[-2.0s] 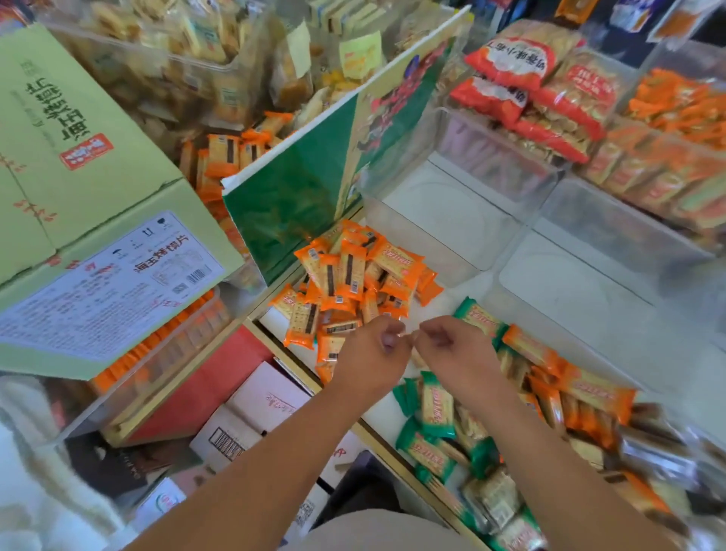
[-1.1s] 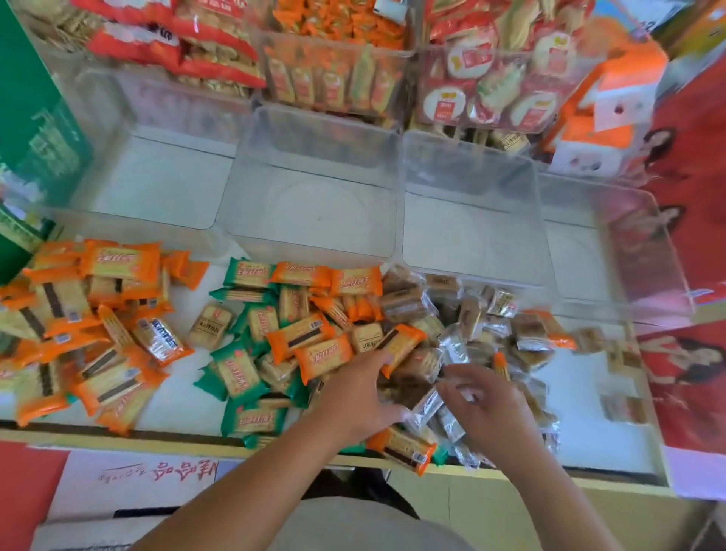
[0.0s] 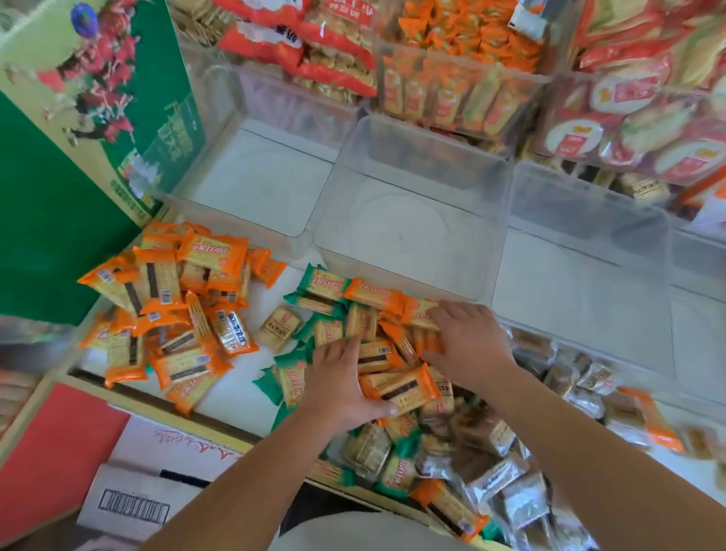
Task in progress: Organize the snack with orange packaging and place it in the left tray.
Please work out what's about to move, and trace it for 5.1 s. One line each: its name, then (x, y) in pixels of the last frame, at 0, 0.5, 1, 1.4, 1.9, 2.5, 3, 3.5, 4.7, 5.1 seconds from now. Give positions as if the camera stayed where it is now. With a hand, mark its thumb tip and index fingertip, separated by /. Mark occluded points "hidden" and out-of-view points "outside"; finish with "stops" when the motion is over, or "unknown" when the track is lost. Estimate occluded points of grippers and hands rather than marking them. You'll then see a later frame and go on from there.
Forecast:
orange cracker packet with dark stripe: (403, 390) (398, 378) (294, 331) (154, 257) (171, 248) (171, 248) (171, 248) (171, 248) (171, 248) hidden
orange cracker packet with dark stripe: (374, 356) (376, 359) (266, 334) (133, 259) (151, 257) (151, 257) (151, 257) (151, 257) (151, 257) hidden
orange cracker packet: (422, 312) (421, 315) (325, 306) (223, 278) (203, 263) hidden hidden hidden hidden hidden
stack of orange cracker packets: (425, 340) (425, 340) (425, 340) (425, 340) (425, 340) (425, 340) (422, 320) (415, 326) (247, 288) (135, 229)
left hand: (395, 402)/(357, 331) (390, 388)/(368, 347) (284, 349)/(271, 354) (140, 269)/(131, 275) (168, 306)/(169, 293) (354, 376)/(349, 358) (370, 292)/(355, 275) (388, 311)/(372, 319) (242, 312)/(241, 292) (112, 248)/(116, 223)
right hand: (420, 349)/(428, 310) (435, 340)/(432, 316) (331, 326)/(333, 311) (228, 295)/(241, 284) (215, 287)/(218, 277) (406, 382)/(405, 377) (410, 322)/(427, 312) (428, 311)/(426, 310) (250, 283)/(256, 270) (125, 230)/(140, 209)

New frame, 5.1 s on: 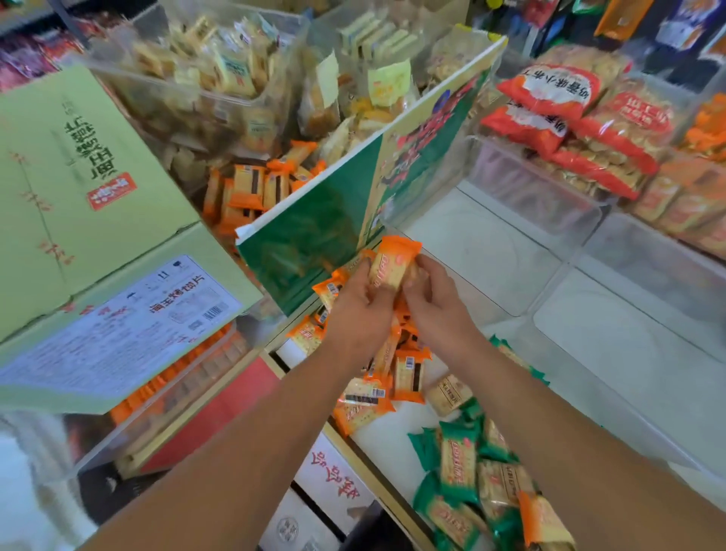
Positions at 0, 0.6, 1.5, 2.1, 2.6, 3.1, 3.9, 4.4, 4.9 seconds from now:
stack of orange cracker packets: (391, 267) (414, 359) (430, 385) stops
green cracker packet: hidden (495, 387) (495, 387) (495, 387) (495, 387) (524, 398) (554, 378) (626, 475) (633, 451)
green cracker packet: hidden (501, 427) (501, 427) (501, 427) (501, 427) (520, 443) (557, 473) (626, 471) (633, 448)
left hand: (385, 283)/(389, 260) (366, 366)/(361, 331) (392, 427)/(387, 397) (494, 431)/(484, 394) (504, 405)/(490, 375) (560, 425)/(540, 383) (554, 396)/(557, 372) (573, 428)/(561, 403) (527, 375)/(502, 365)
right hand: (403, 272)/(409, 254) (409, 377)/(431, 344) (457, 414)/(457, 410) (543, 431)/(539, 423) (564, 432)/(561, 424) (579, 452)/(573, 432) (573, 443)/(572, 439) (628, 454)/(620, 456) (630, 435)/(635, 432)

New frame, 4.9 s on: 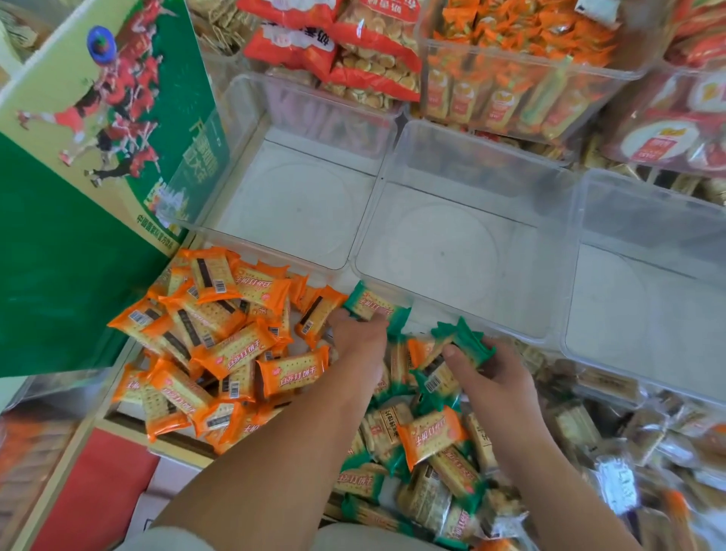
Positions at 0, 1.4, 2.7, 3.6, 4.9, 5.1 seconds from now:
green cracker packet: (448, 366) (297, 340) (267, 370) stops
green cracker packet: (463, 352) (354, 322) stops
clear-wrapped brown snack packets: (386, 429) (386, 429) (378, 427) (446, 459) (515, 517) (533, 535)
clear-wrapped brown snack packet: (427, 500) (427, 500) (427, 500) (427, 500) (429, 490) (434, 483)
left hand: (382, 315)/(360, 314) (277, 430)/(278, 425) (265, 397)/(239, 371) (355, 467)/(377, 430) (436, 519)/(417, 462) (450, 517)/(418, 472)
right hand: (451, 347)/(459, 339) (340, 324)/(354, 312) (366, 456)/(371, 406) (438, 484)/(450, 461) (513, 527)/(525, 507) (529, 549)/(540, 535)

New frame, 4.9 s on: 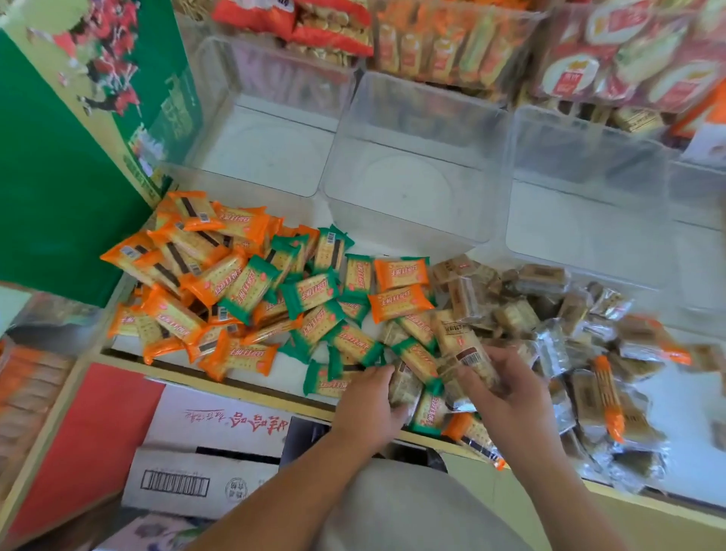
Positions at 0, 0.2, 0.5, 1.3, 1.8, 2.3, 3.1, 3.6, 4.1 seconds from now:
clear-wrapped brown snack packets: (467, 369) (483, 380) (478, 377) (496, 364) (631, 420) outside (700, 406) stops
clear-wrapped brown snack packet: (404, 387) (408, 385) (407, 386) (415, 342) (555, 365) (694, 417) outside stops
clear-wrapped brown snack packet: hidden hidden hidden hidden hidden (460, 405) (460, 405) (460, 405) (486, 408)
clear-wrapped brown snack packet: hidden hidden hidden hidden hidden (583, 423) (583, 423) (567, 427) (561, 399)
left hand: (410, 401)/(391, 364) (422, 402)/(394, 375) (426, 398)/(391, 368) (432, 363)/(419, 329) (595, 395)/(572, 357) outside (693, 445)/(698, 432) (502, 461)/(482, 462) (523, 421)/(496, 405)
right hand: (464, 370)/(473, 355) (478, 385)/(485, 372) (474, 380)/(480, 365) (497, 362)/(503, 348) (652, 415)/(652, 403) outside (705, 480)/(699, 488) (572, 451)/(575, 417) (562, 427)/(571, 383)

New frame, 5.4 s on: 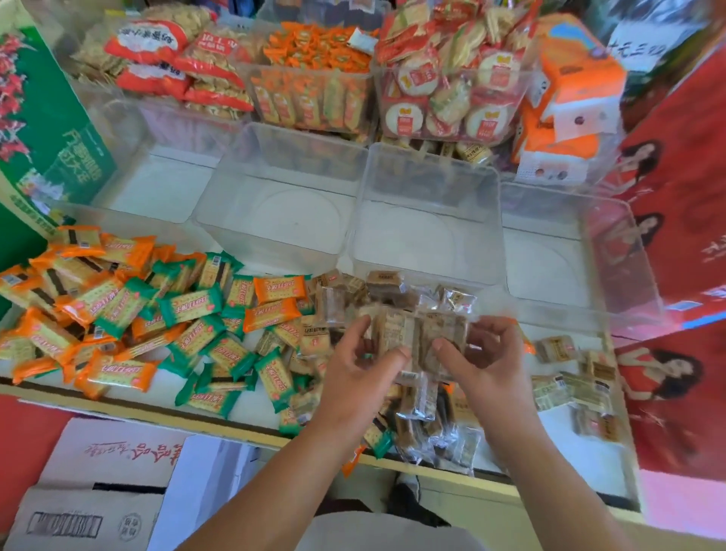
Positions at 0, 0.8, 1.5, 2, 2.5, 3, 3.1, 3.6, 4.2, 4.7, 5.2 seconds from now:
clear-wrapped brown snack packet: (394, 337) (580, 447) hidden hidden (576, 453) stops
clear-wrapped brown snack packet: (444, 344) (624, 467) stops
clear-wrapped brown snack packet: (514, 435) (514, 435) (503, 426) (527, 407) (589, 354) (574, 360) (570, 358) (570, 358) (570, 358) hidden hidden
clear-wrapped brown snack packet with label: hidden (478, 409) (478, 409) (478, 409) (478, 409) (478, 409) (478, 409) (480, 395) (489, 399) (552, 382) (591, 346)
clear-wrapped brown snack packet: hidden (417, 393) (417, 393) (417, 393) (417, 393) (417, 393) (417, 393) (419, 392) (412, 378) (456, 374) (539, 397)
left hand: (409, 350)/(380, 312) (604, 457)/(572, 434) (515, 429)/(499, 430) (553, 428)/(532, 406) (628, 396)/(627, 366) (536, 432)/(547, 422) (515, 447)/(525, 437) (423, 421)/(415, 413) (436, 393)/(416, 395) (491, 386)/(473, 384) (575, 409)/(553, 408)
right hand: (435, 345)/(469, 326) (630, 459)/(642, 442) (544, 430)/(537, 410) (575, 413)/(563, 411) (623, 364)/(620, 364) (603, 379)/(603, 371) (546, 400)/(544, 397) (465, 409)/(483, 393) (487, 399)/(486, 384) (552, 381)/(570, 353) (618, 339)/(618, 338)

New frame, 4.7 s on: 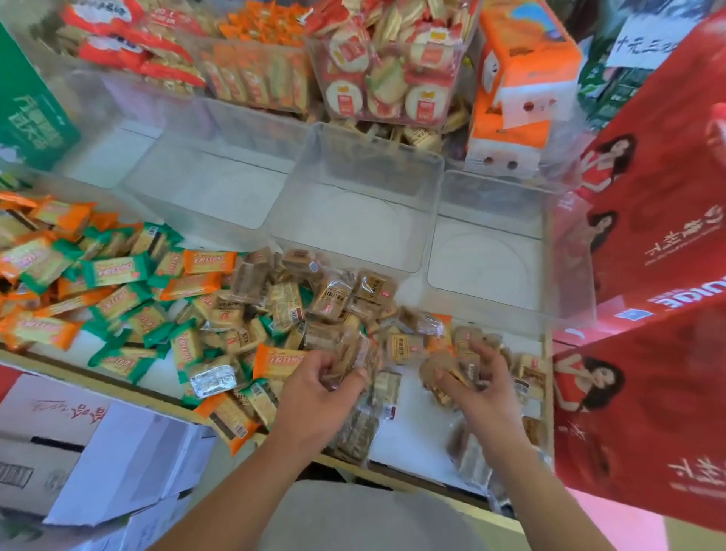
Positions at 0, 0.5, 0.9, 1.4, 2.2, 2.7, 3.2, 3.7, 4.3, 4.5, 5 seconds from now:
clear-wrapped brown snack packet with label: (445, 375) (513, 345) (531, 359) (530, 341) (540, 345) stops
clear-wrapped brown snack packet: (354, 359) (452, 394) (469, 396) (454, 397) stops
small brown snack packet: hidden hidden hidden hidden (407, 359) (408, 370) (412, 381) (412, 410) (411, 439) stops
small brown snack packet: hidden hidden hidden hidden (421, 323) (414, 326) (444, 356) (462, 349) (528, 374) (525, 371) (529, 376)
orange cracker packet: (438, 332) (438, 332) (438, 332) (438, 332) (438, 332) (438, 332) (438, 332) (438, 332) (438, 329) (441, 337) (433, 363)
left hand: (362, 369)/(348, 365) (467, 405)/(448, 404) (493, 411)/(483, 387) (450, 387)/(448, 377) (398, 368)/(398, 365) (391, 364)/(394, 358) (420, 377)/(415, 350) (428, 398)/(415, 388) (450, 342)/(427, 327) (448, 345)/(430, 336) (434, 357)/(423, 341)
right hand: (438, 371)/(468, 345) (534, 338)/(543, 340) (538, 380)/(547, 366) (527, 342)/(538, 335) (443, 360)/(442, 352) (410, 324)/(425, 311) (463, 361)/(464, 351) (451, 369)/(464, 333) (525, 387)/(530, 368) (522, 391)/(527, 369) (542, 389)/(536, 380)

